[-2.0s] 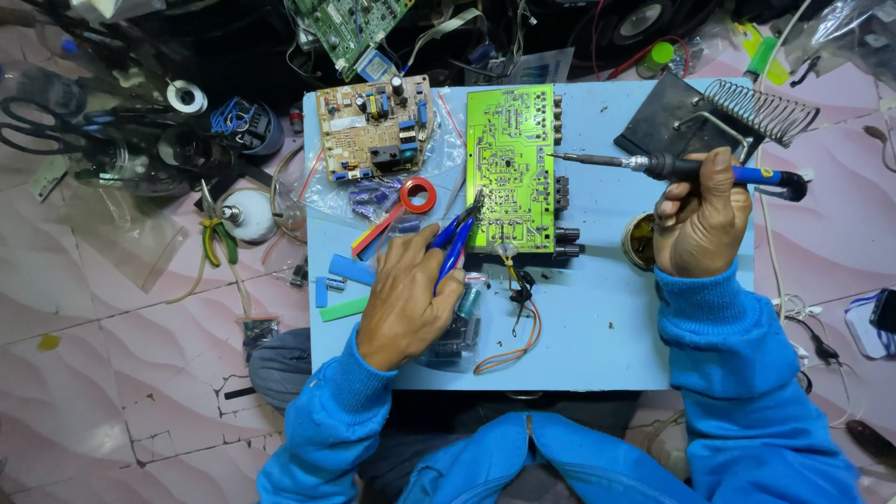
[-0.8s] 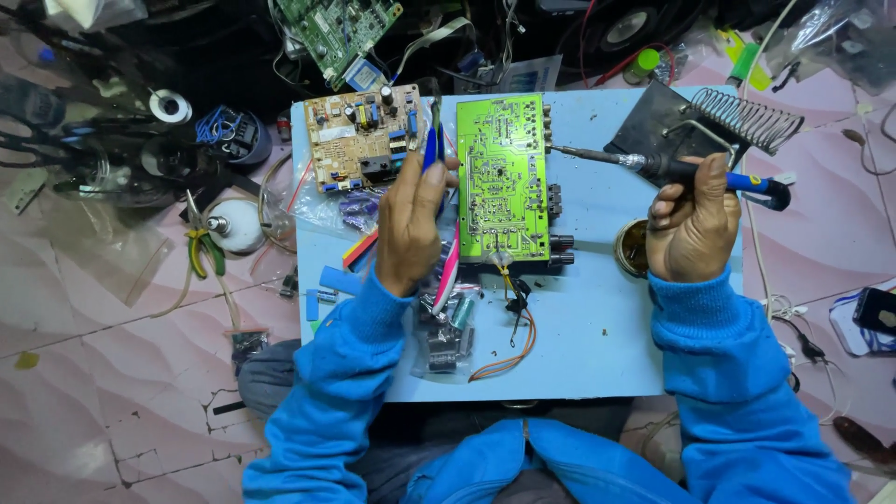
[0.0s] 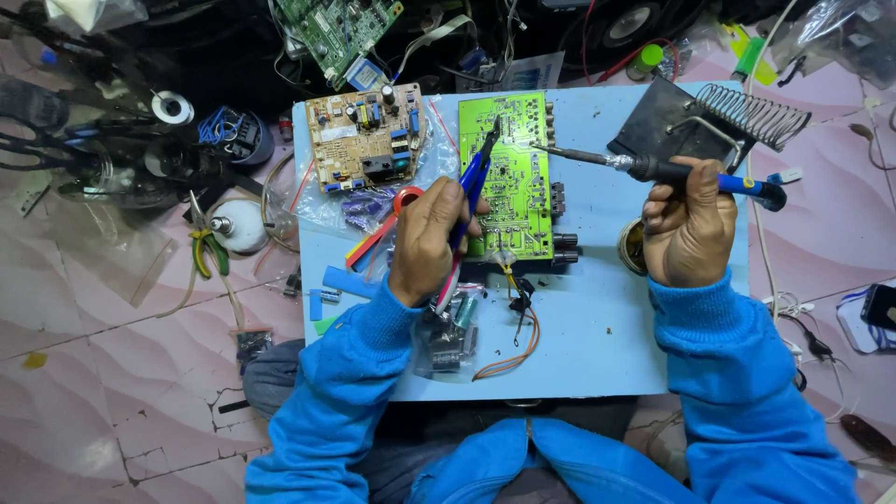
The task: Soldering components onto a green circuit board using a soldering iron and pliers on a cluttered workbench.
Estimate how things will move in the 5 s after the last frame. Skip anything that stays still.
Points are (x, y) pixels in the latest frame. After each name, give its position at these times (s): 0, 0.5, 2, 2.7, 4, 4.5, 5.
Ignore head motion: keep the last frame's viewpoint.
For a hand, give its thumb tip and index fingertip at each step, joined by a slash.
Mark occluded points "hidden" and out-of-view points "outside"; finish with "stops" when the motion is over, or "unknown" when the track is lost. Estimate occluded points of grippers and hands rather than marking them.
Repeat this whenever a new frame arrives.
blue and black soldering iron: (664, 172) (651, 180) (648, 179) (647, 178) (640, 183) stops
blue-handled cutting pliers: (477, 169) (490, 180) (478, 177) (477, 174) (483, 176) (464, 167) (493, 187)
left hand: (452, 188)/(469, 222) (465, 197)/(480, 230) (464, 194)/(483, 215) (464, 197)/(483, 219) (470, 192)/(492, 211) (449, 181)/(477, 204) (484, 201)/(496, 219)
right hand: (718, 168)/(685, 164) (698, 178)/(676, 172) (690, 179)/(671, 171) (688, 183)/(672, 172) (673, 185)/(664, 171) stops

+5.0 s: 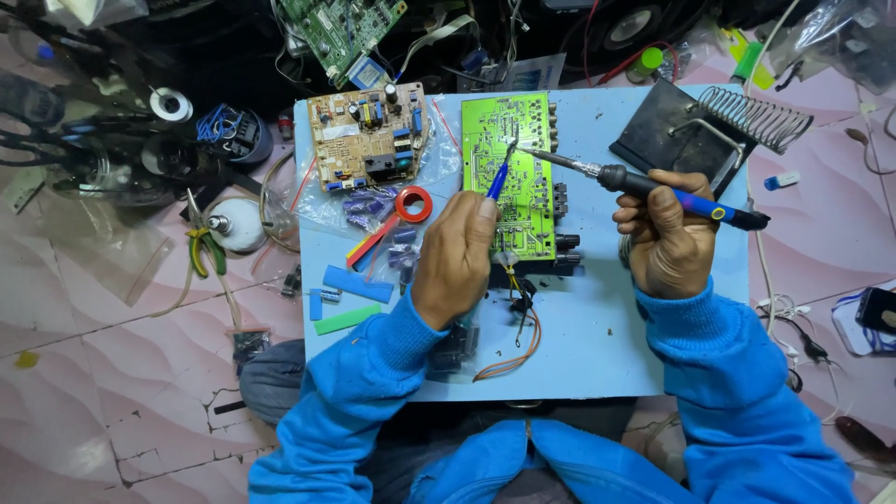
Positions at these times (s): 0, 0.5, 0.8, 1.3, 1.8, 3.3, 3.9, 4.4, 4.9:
blue and black soldering iron: (641, 185) (642, 185) (639, 186) (643, 185) (645, 183) (641, 186) (675, 166) (671, 173) (681, 188)
blue-handled cutting pliers: (496, 188) (492, 182) (497, 185) (485, 179) (484, 176) (500, 185) (592, 336) (601, 347) (585, 341)
left hand: (487, 202)/(498, 220) (480, 197)/(496, 218) (487, 199)/(501, 220) (470, 194)/(494, 213) (471, 194)/(493, 213) (487, 204)/(503, 222) (575, 372)/(554, 349) (580, 364)/(585, 349) (421, 144)/(415, 153)
right hand: (668, 187)/(661, 175) (668, 187)/(660, 176) (663, 186)/(657, 175) (669, 185)/(661, 174) (673, 184)/(664, 173) (666, 186)/(659, 174) (720, 164)/(697, 159) (709, 169)/(686, 161) (702, 172)/(683, 175)

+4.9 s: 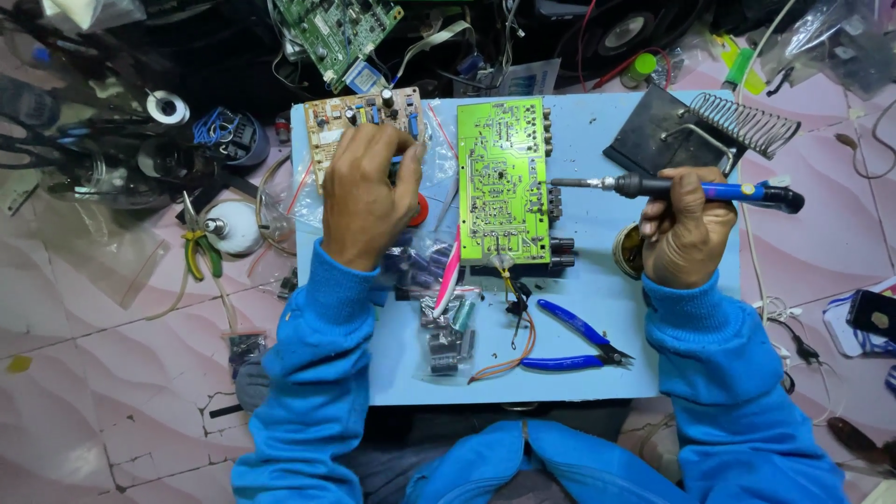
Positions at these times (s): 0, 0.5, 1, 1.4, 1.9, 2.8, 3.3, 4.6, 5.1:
blue and black soldering iron: (672, 189) (656, 193) (659, 192) (664, 169) (663, 186) (648, 198) (665, 191) (659, 187) (656, 188)
bright green circuit board with wires: (504, 181) (504, 181) (504, 181) (507, 181) (507, 177) (497, 166) (488, 163) (495, 174) (491, 174)
left hand: (414, 147)/(407, 156) (460, 165)/(454, 164) (466, 176)/(458, 179) (470, 179)/(452, 155) (478, 184)/(463, 164) (462, 172)/(460, 150) (459, 166)/(453, 147) (488, 198)/(466, 197) (466, 184)/(457, 178)
right hand: (692, 173)/(674, 176) (680, 177)/(658, 182) (679, 175)/(663, 180) (683, 146)/(663, 158) (679, 167)/(667, 174) (661, 178)/(650, 186) (694, 173)/(673, 179) (679, 167)/(662, 176) (673, 168)/(658, 177)

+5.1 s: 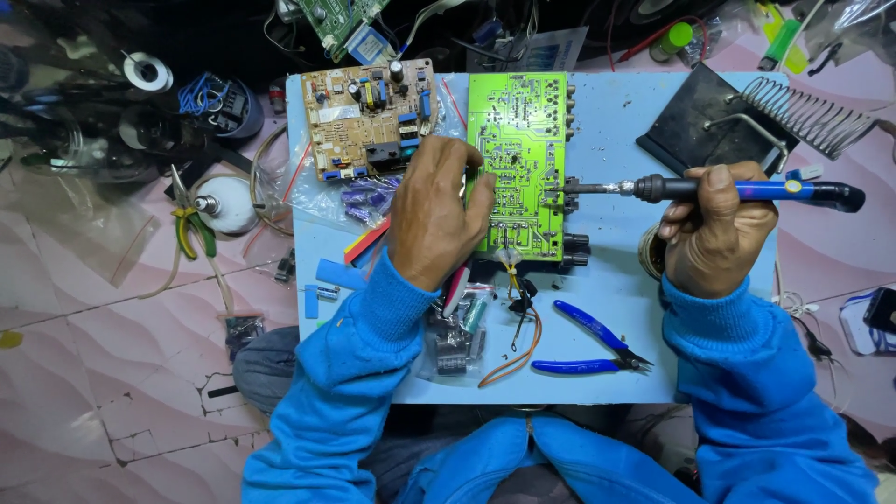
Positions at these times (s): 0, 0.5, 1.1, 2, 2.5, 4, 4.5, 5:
blue and black soldering iron: (701, 189) (703, 188) (702, 188) (696, 189) (697, 189) (708, 197) (751, 184) (753, 180)
bright green circuit board with wires: (517, 168) (517, 168) (517, 168) (524, 166) (524, 165) (546, 158) (510, 151) (530, 145)
left hand: (485, 177)/(474, 170) (506, 198)/(505, 195) (483, 179)/(484, 187) (483, 174)/(471, 129) (483, 175)/(469, 127) (499, 177)/(497, 118) (493, 167)/(480, 92) (536, 164)/(537, 99)
right hand: (727, 168)/(704, 176) (727, 167)/(706, 175) (726, 167)/(703, 173) (721, 168)/(699, 179) (722, 166)/(696, 178) (745, 177)/(712, 185) (802, 165)/(758, 178) (803, 161)/(763, 171)

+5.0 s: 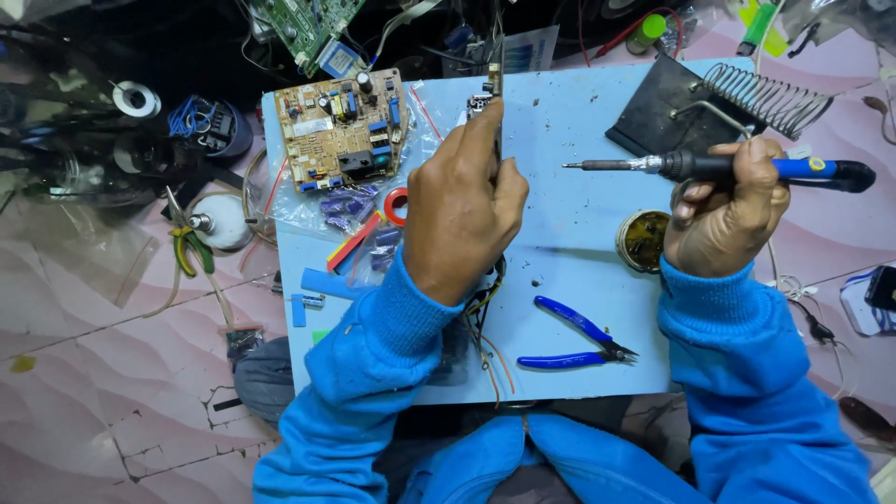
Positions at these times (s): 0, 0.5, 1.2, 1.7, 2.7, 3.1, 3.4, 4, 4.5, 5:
blue and black soldering iron: (721, 168) (719, 170) (683, 178) (696, 176) (699, 175) (698, 176) (698, 176) (712, 177) (711, 179) (690, 190)
left hand: (501, 165)/(496, 102) (450, 151)/(438, 92) (462, 155)/(457, 130) (457, 157)/(453, 129) (458, 158)/(457, 130) (459, 159)/(456, 130) (460, 160)/(457, 131) (452, 159)/(450, 132) (452, 161)/(448, 133) (440, 155)/(435, 132)
right hand: (767, 146)/(730, 158) (770, 151)/(728, 164) (713, 155)/(687, 166) (725, 154)/(699, 164) (730, 152)/(705, 162) (729, 154)/(705, 163) (729, 154)/(705, 163) (756, 158)/(723, 171) (752, 157)/(720, 172) (714, 173)/(704, 174)

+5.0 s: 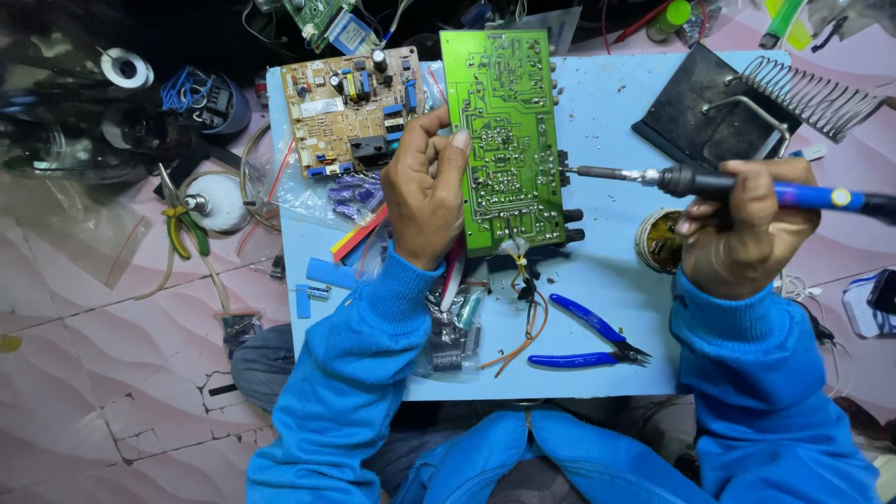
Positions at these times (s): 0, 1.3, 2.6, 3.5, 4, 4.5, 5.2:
blue and black soldering iron: (728, 188) (643, 287) (625, 304) (623, 305) (629, 301) (627, 299) (684, 261)
left hand: (462, 140)/(457, 115) (461, 139)/(458, 121) (461, 138)/(458, 117) (461, 139)/(460, 122) (461, 139)/(460, 122) (462, 139)/(461, 120) (521, 132)/(514, 77)
right hand: (758, 171)/(744, 171) (616, 293)/(644, 277) (600, 291)/(609, 287) (603, 293)/(613, 289) (607, 293)/(617, 287) (604, 291)/(617, 286) (672, 250)/(697, 254)

